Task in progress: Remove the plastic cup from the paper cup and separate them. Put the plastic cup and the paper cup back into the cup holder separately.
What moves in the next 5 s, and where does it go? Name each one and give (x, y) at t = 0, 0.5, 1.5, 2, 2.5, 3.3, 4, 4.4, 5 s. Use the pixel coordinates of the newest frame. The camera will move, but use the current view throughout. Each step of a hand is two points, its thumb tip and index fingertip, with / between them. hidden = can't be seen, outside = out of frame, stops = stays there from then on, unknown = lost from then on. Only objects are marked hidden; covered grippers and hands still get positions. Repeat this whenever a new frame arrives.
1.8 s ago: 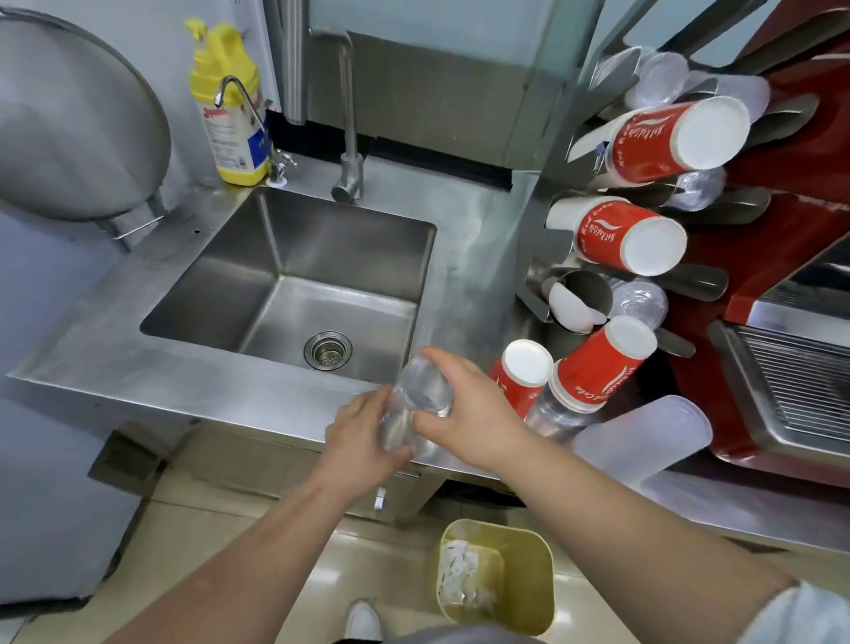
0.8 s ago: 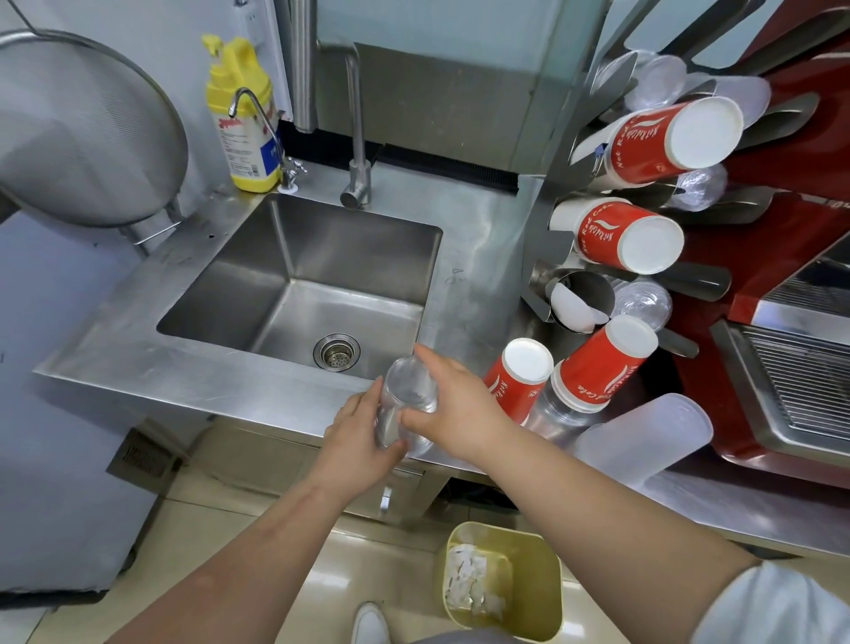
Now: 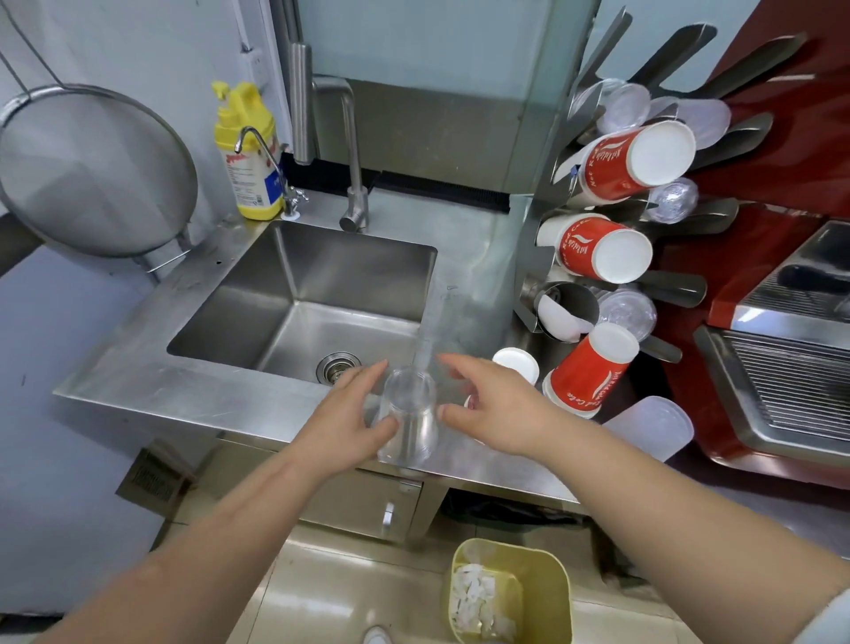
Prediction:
clear plastic cup: (552, 422) (552, 422) (552, 422) (552, 422) (570, 410) (559, 417) (563, 424) (572, 416) (610, 406)
red paper cup: (592, 369) (592, 369) (605, 373) (620, 361) (643, 353) (631, 368) (627, 364) (633, 361) (674, 326)
left hand: (400, 419)/(388, 363) (558, 360)/(558, 338) (601, 374)/(602, 343) (616, 359)/(625, 322) (616, 383)/(617, 328) (610, 415)/(577, 350) (592, 432)/(565, 358) (606, 418)/(572, 353) (632, 381)/(612, 316)
right hand: (435, 409)/(436, 354) (630, 369)/(616, 341) (620, 375)/(618, 339) (639, 361)/(637, 316) (674, 355)/(683, 309) (650, 366)/(659, 329) (642, 363)/(650, 324) (647, 363)/(657, 319) (724, 332)/(739, 279)

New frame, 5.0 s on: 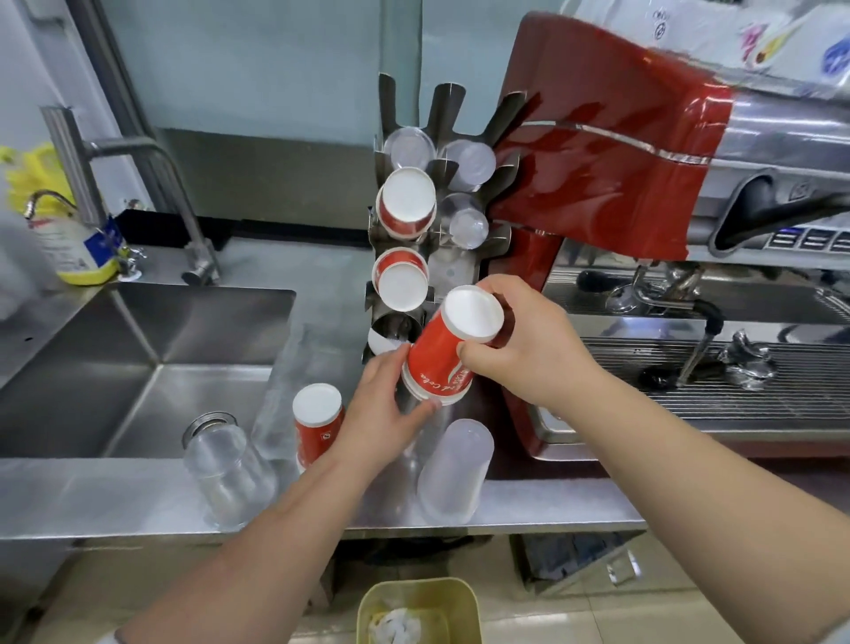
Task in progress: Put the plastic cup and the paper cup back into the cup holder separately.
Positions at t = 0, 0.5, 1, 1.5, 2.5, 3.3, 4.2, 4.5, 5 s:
clear plastic cup: (422, 432) (422, 432) (422, 432) (422, 432) (422, 432) (425, 408) (430, 403) (431, 388) (438, 372)
red paper cup: (450, 344) (350, 333) (330, 373) (331, 413) stops
left hand: (433, 400)/(411, 341) (335, 399)/(303, 334) (327, 428)/(311, 377) (322, 453)/(308, 410) (323, 459)/(310, 415) (410, 425)/(402, 394) (431, 430)/(408, 385) (426, 417)/(404, 373) (428, 407)/(409, 357)
right hand: (464, 347)/(469, 298) (355, 341)/(355, 281) (333, 372)/(324, 328) (329, 412)/(328, 372) (334, 413)/(339, 390) (444, 397)/(444, 374) (439, 402)/(429, 365) (442, 388)/(432, 347) (449, 382)/(439, 323)

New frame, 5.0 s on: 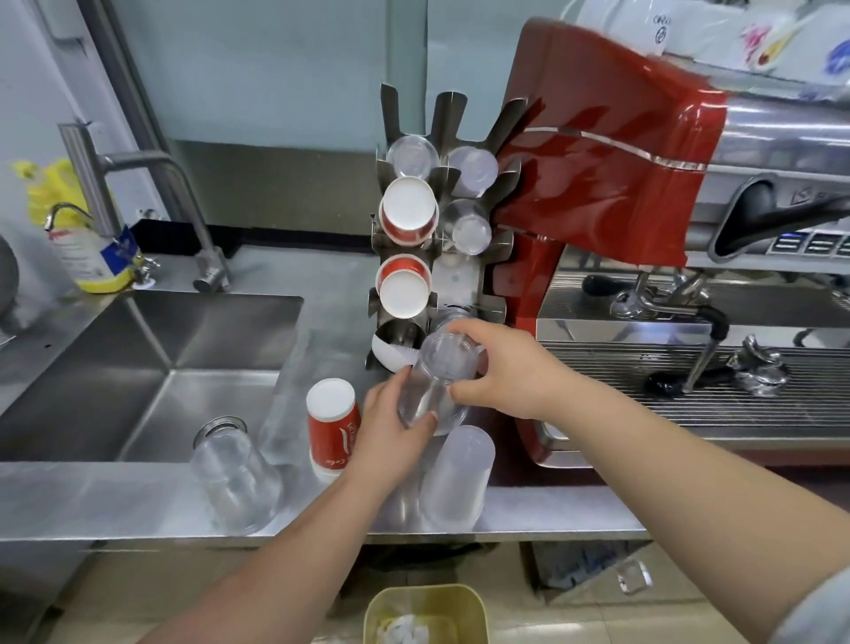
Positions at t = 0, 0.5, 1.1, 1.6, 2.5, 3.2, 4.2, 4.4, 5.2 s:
clear plastic cup: (235, 481) (235, 481) (235, 481) (235, 481) (222, 506) (231, 510) (474, 320) (530, 299) (490, 145)
clear plastic cup: (440, 378) (380, 377) (97, 440) (149, 476) (171, 491) (182, 501) (550, 318) (636, 294) (497, 86)
left hand: (429, 413)/(411, 363) (373, 397)/(359, 348) (192, 457)/(148, 389) (211, 497)/(187, 442) (209, 526)/(207, 463) (238, 537)/(229, 464) (482, 357)/(454, 268) (514, 340)/(506, 244) (469, 177)/(532, 106)
right hand: (449, 389)/(439, 329) (411, 377)/(401, 296) (159, 413)/(162, 329) (188, 466)/(196, 392) (195, 497)/(230, 409) (216, 525)/(211, 466) (497, 358)/(538, 260) (557, 348)/(615, 250) (480, 152)/(537, 69)

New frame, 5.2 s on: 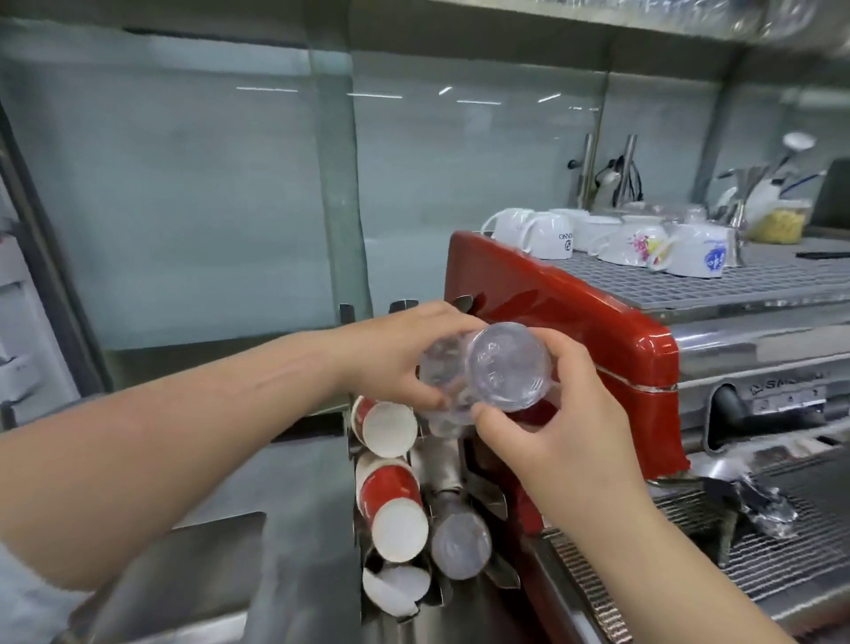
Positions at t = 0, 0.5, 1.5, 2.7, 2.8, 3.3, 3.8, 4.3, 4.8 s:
clear plastic cup: (467, 377) (451, 388) (447, 391) hidden hidden hidden hidden hidden hidden
clear plastic cup: (485, 372) (476, 390) (467, 398) (439, 405) (438, 404) (439, 403) (438, 407) (443, 411) (443, 411)
left hand: (450, 402)/(494, 331) (437, 410)/(477, 363) (427, 405)/(461, 369) (423, 381)/(449, 351) (423, 381)/(449, 352) (425, 377)/(449, 353) (422, 378)/(448, 362) (401, 380)/(427, 354) (347, 619)/(358, 566)
right hand: (472, 411)/(509, 337) (455, 406)/(481, 358) (448, 404)/(474, 364) (438, 424)/(453, 375) (439, 423)/(453, 375) (439, 424)/(455, 381) (445, 411)/(458, 408) (450, 428)/(464, 419) (507, 630)/(491, 585)

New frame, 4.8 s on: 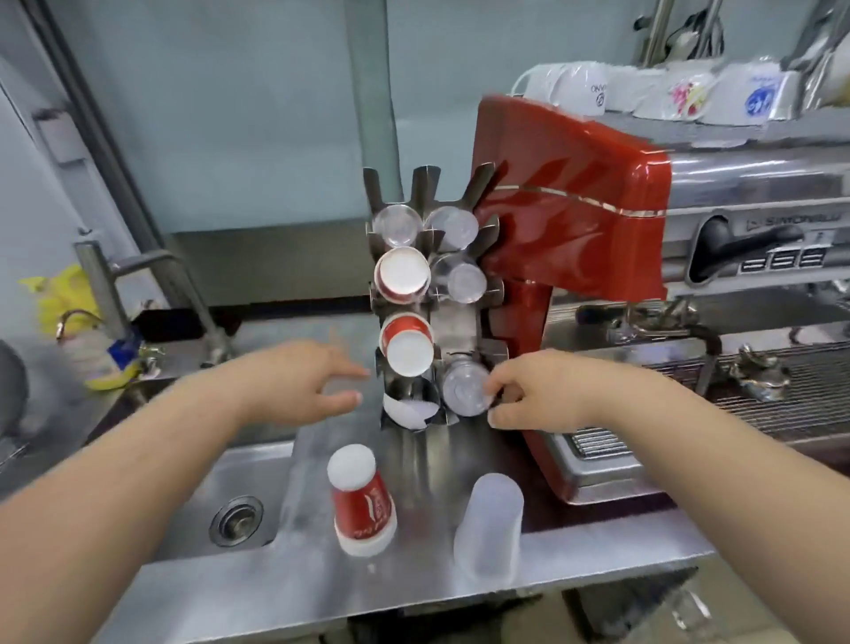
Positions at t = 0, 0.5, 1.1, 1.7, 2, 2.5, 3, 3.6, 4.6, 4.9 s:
tall frosted plastic cup: (489, 530) (488, 531) (495, 548) (538, 487) (566, 402) (554, 210) (480, 146) (469, 168) (460, 195) (460, 202)
left hand: (363, 398)/(374, 373) (475, 555)/(473, 501) (485, 599)/(473, 525) (520, 518)/(502, 435) (529, 432)/(507, 340) (520, 271)/(512, 157) (463, 202)/(487, 128) (459, 215)/(471, 154) (451, 226)/(465, 185) (455, 225)/(473, 186)
right hand: (486, 414)/(479, 392) (483, 531)/(488, 456) (489, 575)/(499, 499) (528, 532)/(557, 458) (549, 449)/(597, 368) (523, 262)/(603, 155) (469, 166)/(509, 85) (464, 180)/(487, 116) (457, 202)/(477, 155) (460, 214)/(482, 170)

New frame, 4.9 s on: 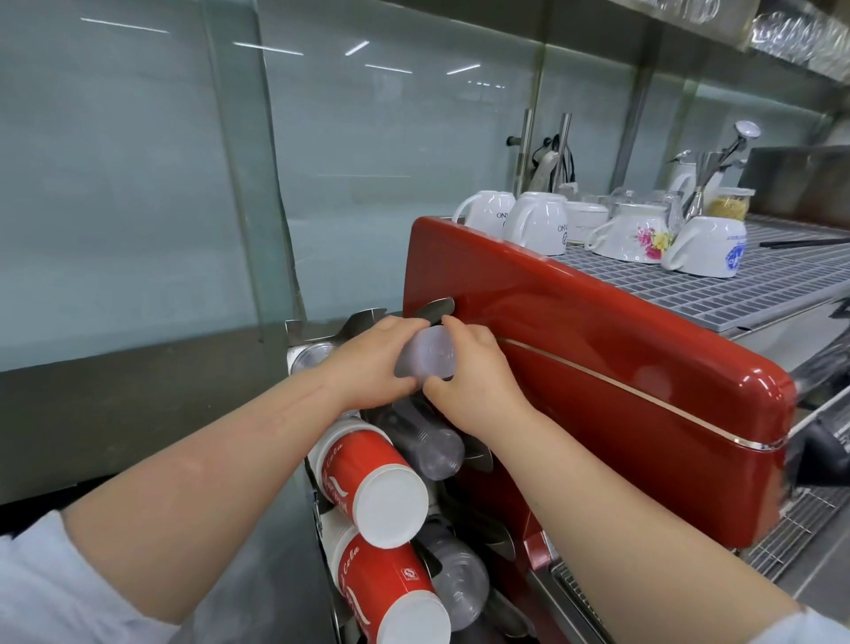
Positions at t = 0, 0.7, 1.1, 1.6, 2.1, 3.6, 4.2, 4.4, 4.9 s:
tall frosted plastic cup: (425, 356) (417, 362) (418, 363) (417, 371) stops
left hand: (420, 383)/(429, 327) (415, 389)/(415, 359) (413, 389)/(414, 360) (407, 395)/(414, 362) (375, 378)/(384, 357) outside outside outside outside
right hand: (431, 375)/(446, 314) (430, 379)/(432, 324) (432, 382)/(430, 335) (441, 384)/(435, 365) (459, 409)/(470, 388) outside outside outside outside

